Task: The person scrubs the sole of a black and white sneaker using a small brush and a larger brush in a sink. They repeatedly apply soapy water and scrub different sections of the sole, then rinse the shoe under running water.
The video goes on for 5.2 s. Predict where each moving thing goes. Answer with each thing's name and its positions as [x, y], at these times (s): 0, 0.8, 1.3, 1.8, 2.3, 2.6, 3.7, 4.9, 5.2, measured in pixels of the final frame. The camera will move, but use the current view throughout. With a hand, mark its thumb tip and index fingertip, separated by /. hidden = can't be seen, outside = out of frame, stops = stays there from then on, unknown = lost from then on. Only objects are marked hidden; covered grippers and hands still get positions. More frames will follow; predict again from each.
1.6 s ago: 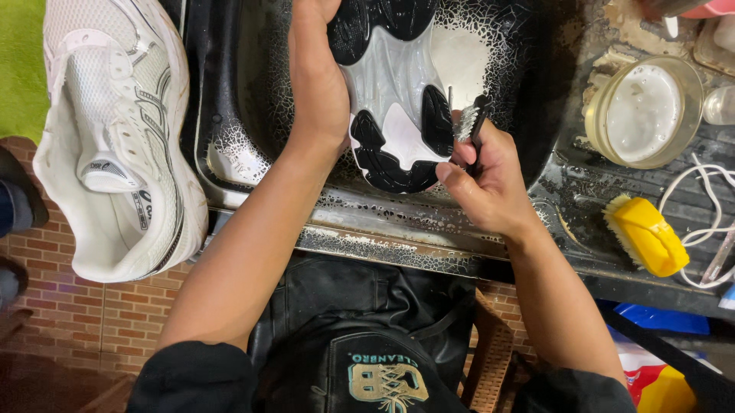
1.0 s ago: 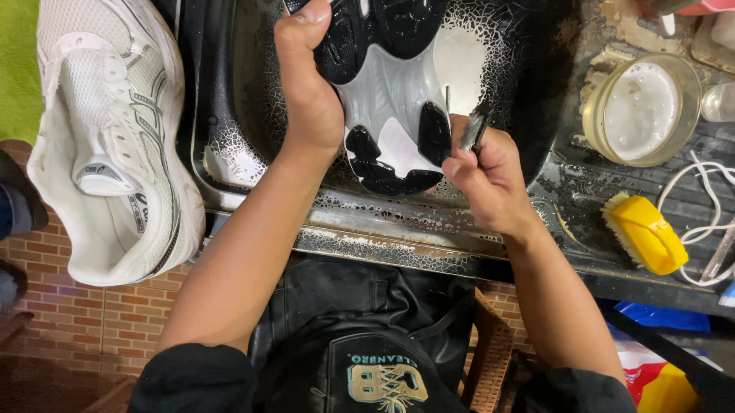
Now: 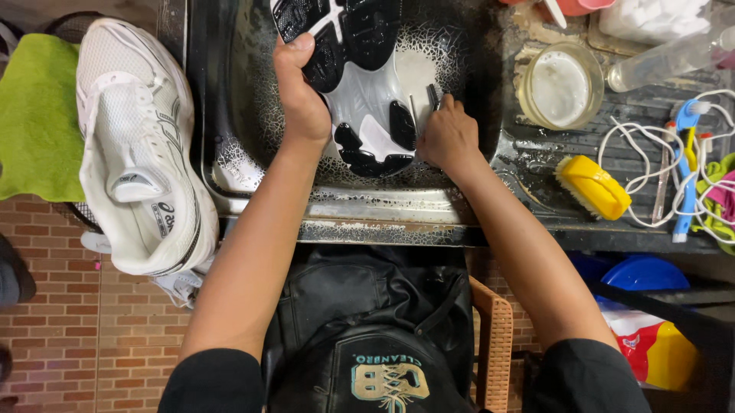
black-soled white sneaker: [358, 63] [357, 56] [350, 52] [349, 59] [349, 58] [352, 61] [356, 64] [339, 61] [338, 61]
small black brush: [434, 109] [431, 105] [417, 96] stops
thin metal pick: [415, 118] hidden hidden [466, 112] [449, 144] [439, 142] [461, 115] [458, 125] [462, 125]
left hand: [305, 49]/[312, 35] [302, 38]/[305, 49] [295, 41]/[304, 42] [292, 48]/[298, 56] [288, 57]/[299, 57] [294, 58]/[303, 61] [304, 57]/[311, 58] [279, 57]/[289, 60] [281, 53]/[289, 57]
right hand: [422, 148]/[440, 136] [427, 138]/[429, 125] [462, 72]/[456, 62] [450, 108]/[458, 114] [428, 122]/[433, 128] [426, 116]/[431, 126] [445, 102]/[442, 119] [444, 109]/[444, 118] [441, 108]/[451, 116]

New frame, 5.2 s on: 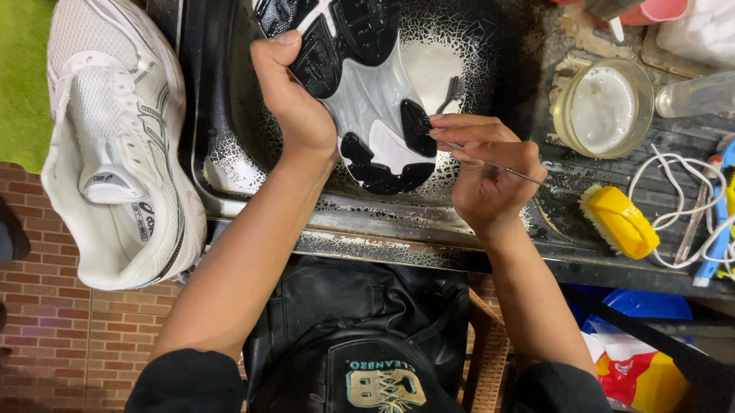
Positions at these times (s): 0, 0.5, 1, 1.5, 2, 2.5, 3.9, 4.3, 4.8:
black-soled white sneaker: [354, 63] [359, 65] [358, 65] [356, 61] [357, 64] [362, 62] [350, 61] [345, 52] [363, 38]
thin metal pick: [491, 163] [497, 168] [478, 177] [484, 185] [482, 172] [478, 171] [452, 176] [482, 167] [506, 86]
left hand: [287, 49]/[296, 54] [291, 49]/[297, 62] [285, 53]/[295, 62] [283, 62]/[301, 59] [289, 54]/[293, 35] [303, 51]/[307, 21] [301, 55]/[305, 18] [276, 51]/[292, 49] [311, 36]/outside
right hand: [469, 137]/[480, 154] [478, 148]/[487, 163] [469, 148]/[463, 170] [466, 170]/[483, 170] [470, 147]/[473, 162] [463, 143]/[458, 158] [443, 149]/[431, 167] [459, 147]/[459, 153] [477, 108]/[469, 110]

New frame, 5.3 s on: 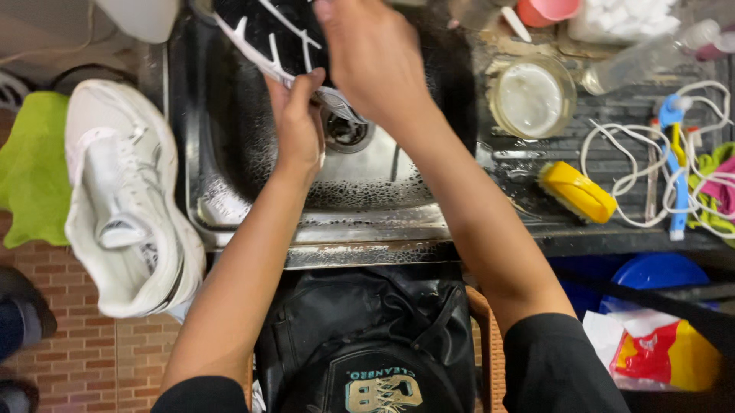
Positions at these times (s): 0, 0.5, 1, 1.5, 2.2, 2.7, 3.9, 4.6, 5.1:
black-soled white sneaker: [304, 52] [320, 42] [281, 53] [290, 80] [298, 88] [293, 95] [294, 97] [289, 96] [286, 98]
thin metal pick: [388, 65] [365, 38] [342, 12] [380, 90] [379, 93] [423, 91] [405, 129] [414, 125] [398, 136]
left hand: [322, 80]/[290, 42] [325, 93]/[311, 59] [263, 77]/[227, 49] [255, 76]/[225, 45] [259, 83]/[236, 47] [234, 92]/[250, 89] [233, 102]/[248, 94] [227, 109]/[240, 102] [230, 109]/[235, 106]
right hand: [329, 15]/[334, 24] outside outside [351, 123]/[366, 110] [362, 142]/[383, 124] [420, 96]/[405, 107] [385, 123]/[384, 142] [391, 125]/[397, 129] [374, 131]/[376, 137]

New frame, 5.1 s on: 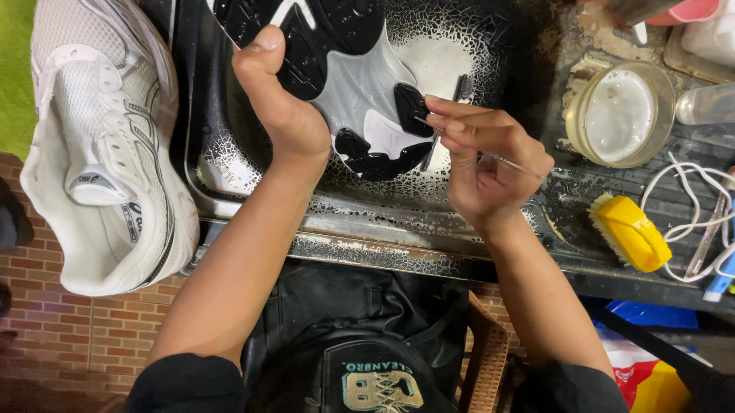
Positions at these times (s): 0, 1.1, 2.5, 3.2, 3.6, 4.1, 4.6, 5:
black-soled white sneaker: [342, 55] [339, 51] [346, 55] [343, 53] [337, 46] [332, 46] [335, 46] [324, 39]
thin metal pick: [485, 150] [490, 165] [489, 150] [491, 144] [498, 141] [508, 143] [481, 161] [482, 157]
left hand: [267, 54]/[274, 50] [262, 45]/[272, 34] [278, 53]/[281, 15] [275, 46]/[279, 13] [256, 50]/[277, 41] [251, 43]/[263, 50] [260, 44]/[279, 39] [245, 35]/[263, 37]
right hand: [454, 136]/[454, 143] [466, 141]/[457, 158] [465, 135]/[460, 151] [466, 127]/[468, 146] [470, 127]/[468, 137] [478, 142]/[481, 149] [455, 139]/[444, 164] [454, 155]/[452, 164]

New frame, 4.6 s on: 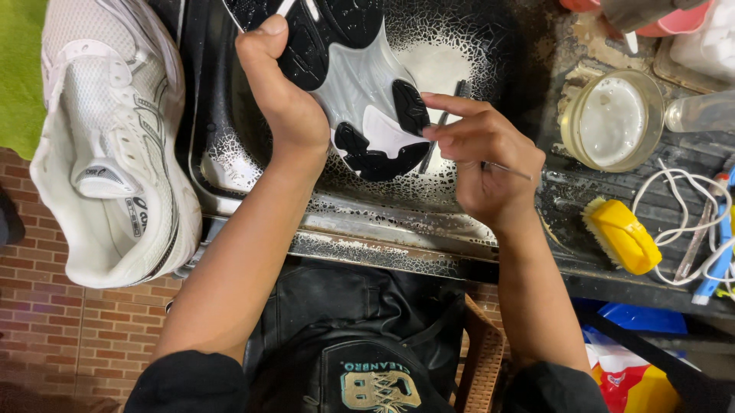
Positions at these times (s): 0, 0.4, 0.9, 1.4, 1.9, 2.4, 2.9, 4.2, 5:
black-soled white sneaker: [342, 48] [332, 41] [333, 41] [334, 40] [348, 51] [354, 49] [352, 49] [439, 57] [465, 66]
thin metal pick: [482, 161] [484, 157] [480, 156] [483, 154] [451, 163] [481, 139] [464, 155] [537, 156] [569, 146]
left hand: [269, 44]/[288, 40] [256, 36]/[273, 38] [256, 34]/[273, 40] [256, 32]/[274, 36] [290, 31]/[296, 17] [293, 24]/[297, 28] [290, 22]/[292, 44] [410, 92]/[421, 9] [425, 123]/[454, 42]
right hand: [458, 139]/[447, 164] [458, 154]/[454, 164] [455, 151]/[449, 164] [460, 159]/[453, 165] [431, 152]/[422, 169] [456, 142]/[447, 147] [443, 157]/[434, 173] [512, 137]/[501, 146] [547, 125]/[540, 144]

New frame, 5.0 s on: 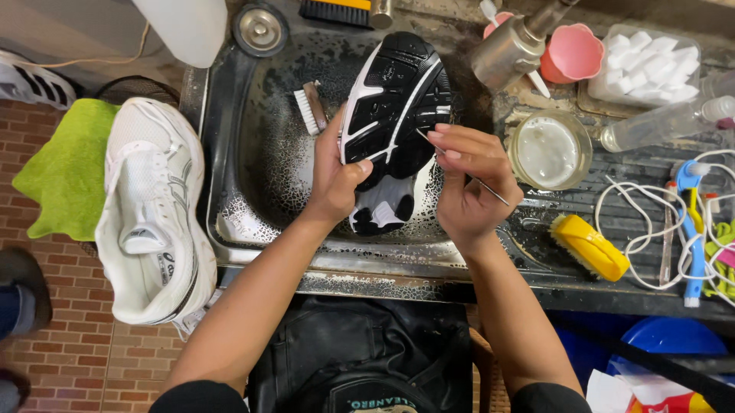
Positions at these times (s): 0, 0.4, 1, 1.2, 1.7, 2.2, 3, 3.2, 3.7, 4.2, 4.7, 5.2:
thin metal pick: [464, 168] [456, 174] [465, 164] [459, 171] [463, 168] [472, 158] [475, 151] [471, 153] [478, 154] [457, 164] [427, 178] [437, 180]
right hand: [445, 156]/[446, 169] [432, 155]/[423, 175] [448, 148]/[442, 161] [442, 142]/[433, 161] [452, 147]/[436, 164] [458, 142]/[453, 154] [458, 139]/[461, 145] [454, 140]/[457, 146] [471, 150]/[480, 152] [450, 158]/[452, 170] [413, 169]/[418, 176] [432, 165]/[430, 174]

